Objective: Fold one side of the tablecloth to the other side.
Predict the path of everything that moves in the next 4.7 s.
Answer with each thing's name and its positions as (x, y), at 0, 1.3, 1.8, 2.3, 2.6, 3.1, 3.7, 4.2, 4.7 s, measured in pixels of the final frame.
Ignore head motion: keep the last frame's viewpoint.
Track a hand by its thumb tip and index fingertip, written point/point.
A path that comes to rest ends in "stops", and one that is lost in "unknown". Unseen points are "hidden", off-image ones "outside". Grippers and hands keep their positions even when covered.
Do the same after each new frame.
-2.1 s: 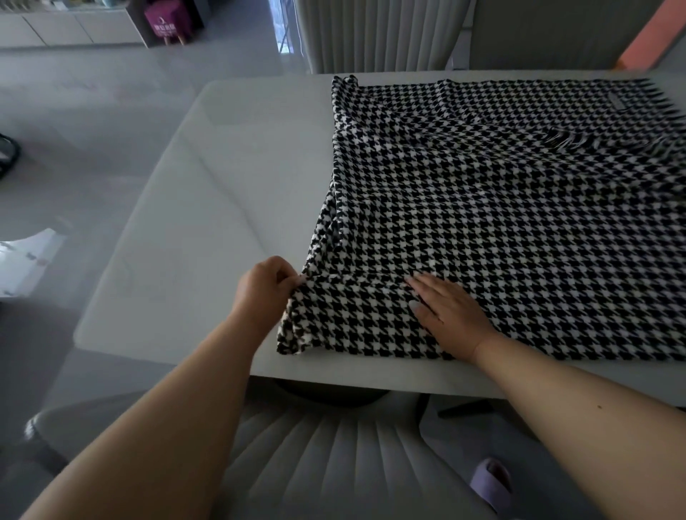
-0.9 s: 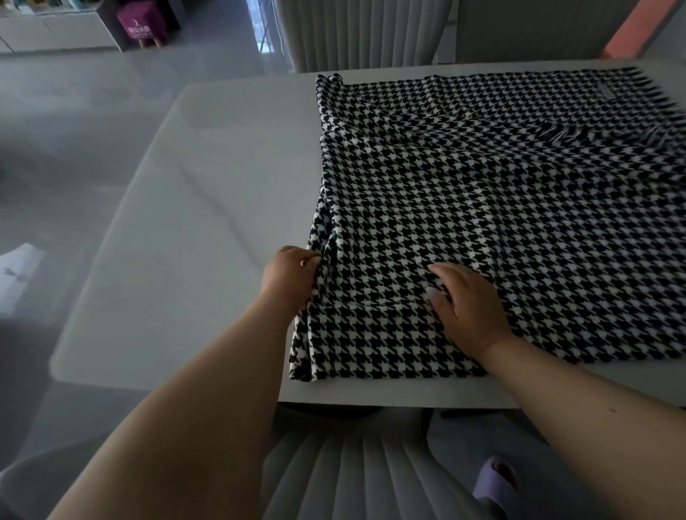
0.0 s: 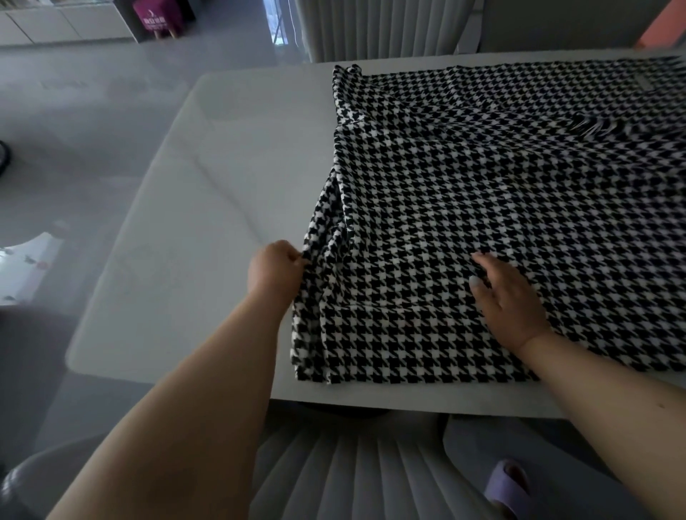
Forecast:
black-and-white houndstooth tablecloth: (509, 198) (505, 201) (509, 198) (439, 182) stops
left hand: (303, 257)/(298, 255) (286, 296)/(272, 305) (256, 341)/(233, 345) (249, 309)/(223, 310) (139, 344)/(121, 341) outside outside outside outside
right hand: (473, 275)/(474, 253) (468, 278)/(471, 256) (470, 283)/(471, 257) (403, 266)/(398, 258) (247, 290)/(251, 275) outside outside outside/(27, 65) outside

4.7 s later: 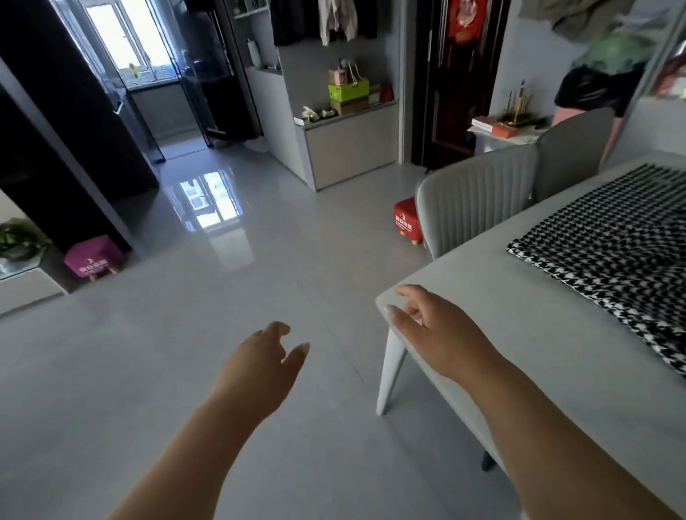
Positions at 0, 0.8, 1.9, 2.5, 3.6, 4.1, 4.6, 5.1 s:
black-and-white houndstooth tablecloth: (632, 241) (632, 241) (632, 241) (632, 241) (632, 241) outside outside outside
left hand: (306, 335)/(289, 319) (332, 177)/(329, 175) (463, 120)/(464, 121) (550, 102)/(557, 105) (648, 152)/(663, 157) (656, 159)/(662, 167) outside (665, 159)/(652, 159)
right hand: (387, 304)/(394, 286) (375, 154)/(384, 156) (495, 88)/(510, 94) (572, 87)/(584, 100) (667, 186)/(672, 207) outside (652, 143)/(663, 148) (633, 172)/(628, 186)

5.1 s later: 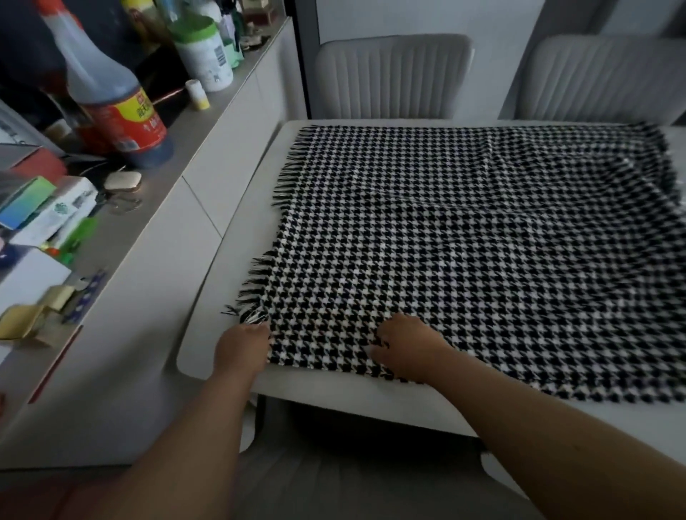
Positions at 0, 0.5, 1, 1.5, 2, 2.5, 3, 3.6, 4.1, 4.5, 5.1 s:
black-and-white houndstooth tablecloth: (482, 236) (471, 236) (491, 230) (542, 230) (507, 231) (506, 235) (512, 244) (517, 245) (531, 239) (521, 242) (485, 242)
left hand: (260, 325)/(269, 343) (413, 302)/(410, 302) (608, 328)/(592, 333) outside/(685, 334) outside outside/(662, 374) outside/(653, 367) outside outside outside/(684, 415) (606, 361)/(563, 344)
right hand: (365, 343)/(383, 342) (528, 334)/(537, 349) outside outside outside outside outside outside outside outside outside

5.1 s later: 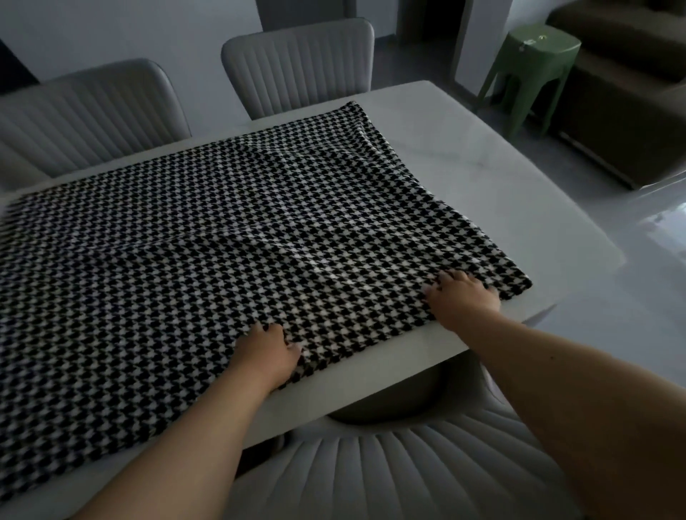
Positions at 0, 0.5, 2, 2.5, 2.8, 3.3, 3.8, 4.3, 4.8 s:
black-and-white houndstooth tablecloth: (220, 257) (236, 259) (281, 223) (281, 223) (281, 223) (281, 223) (281, 223) (281, 223) (268, 232)
left hand: (299, 335)/(280, 331) (260, 373)/(245, 375) (624, 281)/(599, 294) outside outside/(681, 173) (593, 117)/(564, 122) (524, 112)/(501, 125) (470, 151)/(448, 163) (442, 163)/(422, 182)
right hand: (429, 285)/(442, 279) (320, 327)/(334, 324) outside/(685, 239) outside outside (628, 59)/(608, 75) (527, 50)/(545, 56) (454, 111)/(450, 121) (417, 153)/(400, 159)

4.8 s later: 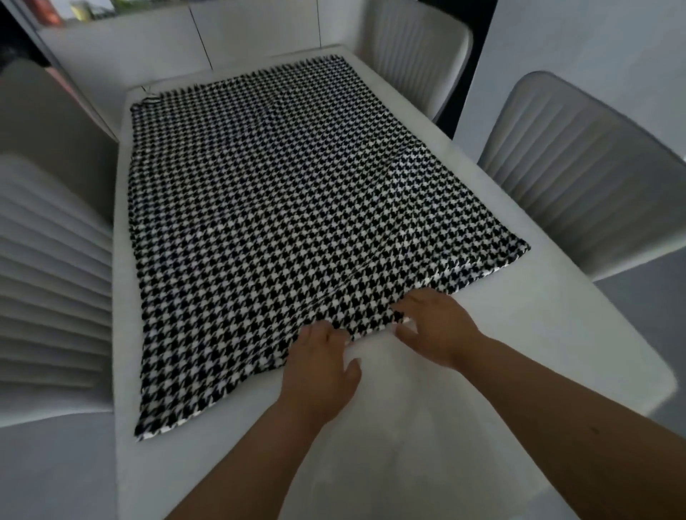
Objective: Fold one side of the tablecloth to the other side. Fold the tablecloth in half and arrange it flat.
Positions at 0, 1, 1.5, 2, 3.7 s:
black-and-white houndstooth tablecloth: (295, 193) (300, 206) (309, 213) (330, 259) (330, 264)
left hand: (361, 354)/(345, 333) (285, 376)/(262, 375) (333, 420)/(311, 382) outside/(348, 482) outside
right hand: (393, 323)/(393, 306) (432, 303)/(440, 304) (445, 343)/(437, 308) (503, 434)/(489, 389) (562, 366)/(563, 363)

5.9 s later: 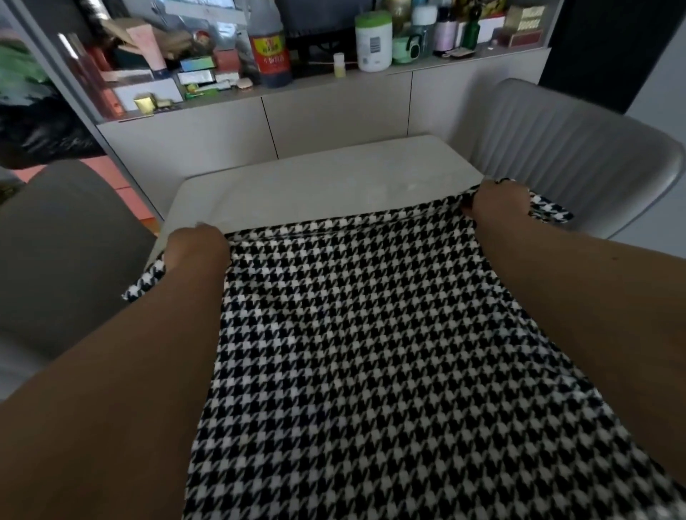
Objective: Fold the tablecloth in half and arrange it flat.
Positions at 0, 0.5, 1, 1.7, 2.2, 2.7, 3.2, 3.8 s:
black-and-white houndstooth tablecloth: (364, 348) (363, 344) (382, 408) outside outside outside outside outside
right hand: (472, 187)/(498, 179) (425, 238)/(427, 228) (394, 366)/(400, 338) outside (387, 499)/(383, 414) (468, 417)/(463, 376) (605, 342)/(636, 361) (638, 368)/(666, 353)

